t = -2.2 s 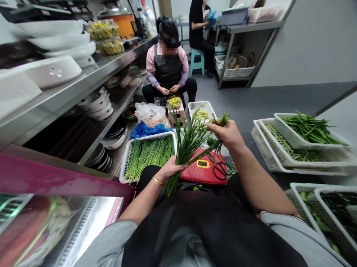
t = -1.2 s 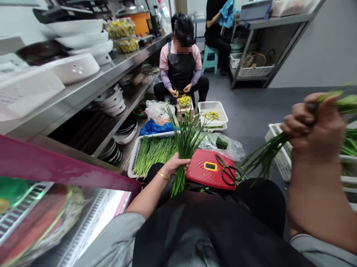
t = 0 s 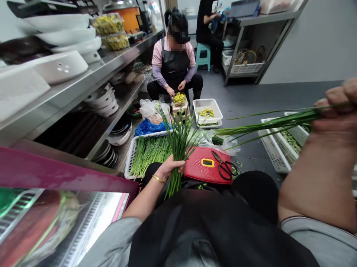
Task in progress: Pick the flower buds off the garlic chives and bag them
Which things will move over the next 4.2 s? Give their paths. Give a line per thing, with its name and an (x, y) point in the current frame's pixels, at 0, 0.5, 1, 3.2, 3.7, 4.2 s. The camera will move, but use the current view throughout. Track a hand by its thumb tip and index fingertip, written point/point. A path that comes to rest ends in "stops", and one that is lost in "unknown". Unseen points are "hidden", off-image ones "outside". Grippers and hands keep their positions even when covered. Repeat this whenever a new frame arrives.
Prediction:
bunch of garlic chives: (178, 152) (182, 151) (177, 148) (182, 150) (184, 151) (186, 152)
bunch of garlic chives: (293, 120) (216, 143) hidden (309, 118) (241, 127) (243, 130)
left hand: (186, 162)/(186, 160) (190, 165)/(187, 167) (186, 159)/(184, 159) (191, 162)/(185, 165) (192, 165)/(189, 164) (192, 165)/(191, 163)
right hand: outside/(340, 95) (210, 117)/(213, 121) unknown

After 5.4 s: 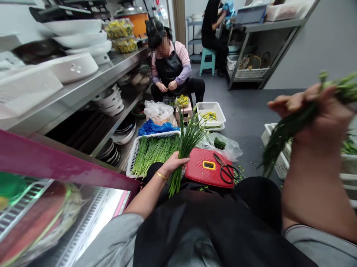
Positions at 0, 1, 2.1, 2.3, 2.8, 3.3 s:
bunch of garlic chives: (184, 150) (186, 153) (189, 152) stops
bunch of garlic chives: (298, 119) (296, 129) (290, 125) (243, 137) (222, 132) (232, 126)
left hand: (192, 159)/(187, 161) (193, 162)/(187, 164) (194, 164)/(188, 163) (196, 165)/(188, 165) (195, 167)/(192, 164) (192, 163)/(193, 166)
right hand: (320, 84)/(296, 105) outside/(311, 102) (327, 83)/(304, 101) (242, 104)/(241, 112) (214, 110)/(216, 115) (232, 94)/(231, 104)

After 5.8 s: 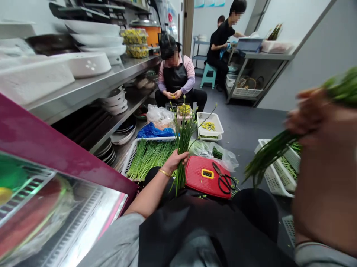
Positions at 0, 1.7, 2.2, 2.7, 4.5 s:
bunch of garlic chives: (182, 148) (193, 159) (202, 170) (190, 161) (187, 156)
bunch of garlic chives: (293, 133) (331, 131) (234, 138) (333, 133) (310, 132)
left hand: (191, 153)/(185, 159) (196, 172)/(189, 173) (202, 188)/(192, 188) (189, 176)/(190, 178) (195, 162)/(191, 164)
right hand: (288, 97)/(278, 96) (334, 98)/(304, 110) (230, 121)/(227, 123) outside/(353, 106) (347, 109)/(318, 119)

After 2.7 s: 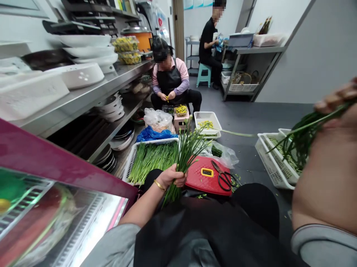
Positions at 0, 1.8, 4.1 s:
bunch of garlic chives: (315, 122) (290, 123) (291, 137)
left hand: (182, 175)/(184, 177) (187, 161)/(185, 163) (188, 161)/(185, 164)
right hand: (337, 73)/(331, 94) (317, 98)/(297, 109) (308, 100)/(295, 114)

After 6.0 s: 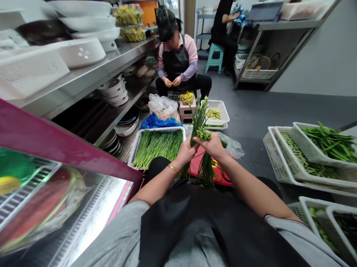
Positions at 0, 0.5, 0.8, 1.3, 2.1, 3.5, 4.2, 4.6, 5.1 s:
bunch of garlic chives: (194, 133) (187, 142) (189, 140) (193, 143) (199, 149) (192, 132) (226, 144) (233, 139) (230, 144)
bunch of garlic chives: (206, 154) (229, 146) (224, 158) (224, 150) (217, 153) (206, 130) hidden hidden hidden
left hand: (202, 142)/(198, 142) (194, 141)/(194, 147) (197, 139)/(198, 145) (201, 144)/(202, 149) (205, 158)/(203, 163) (204, 154)/(201, 150) (228, 162)/(220, 161) (242, 156)/(237, 150) (236, 147)/(229, 152)
right hand: (191, 138)/(198, 140) (219, 126)/(222, 136) (208, 153)/(217, 152) (220, 129)/(223, 134) (213, 130)/(215, 128) (203, 111)/(203, 107) (321, 124)/(286, 106) outside/(344, 78) (233, 131)/(221, 130)

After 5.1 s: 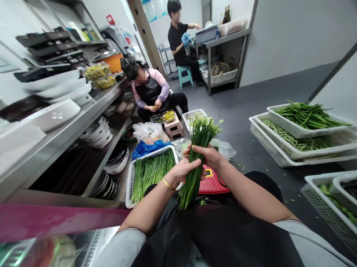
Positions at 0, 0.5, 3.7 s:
bunch of garlic chives: (196, 157) (191, 159) (193, 174)
black scissors: (221, 179) (221, 179) (235, 182)
left hand: (200, 159)/(203, 163) (186, 167)/(197, 167) (201, 191)/(195, 188)
right hand: (190, 146)/(186, 146) (182, 154)/(185, 153) (230, 185)/(235, 187)

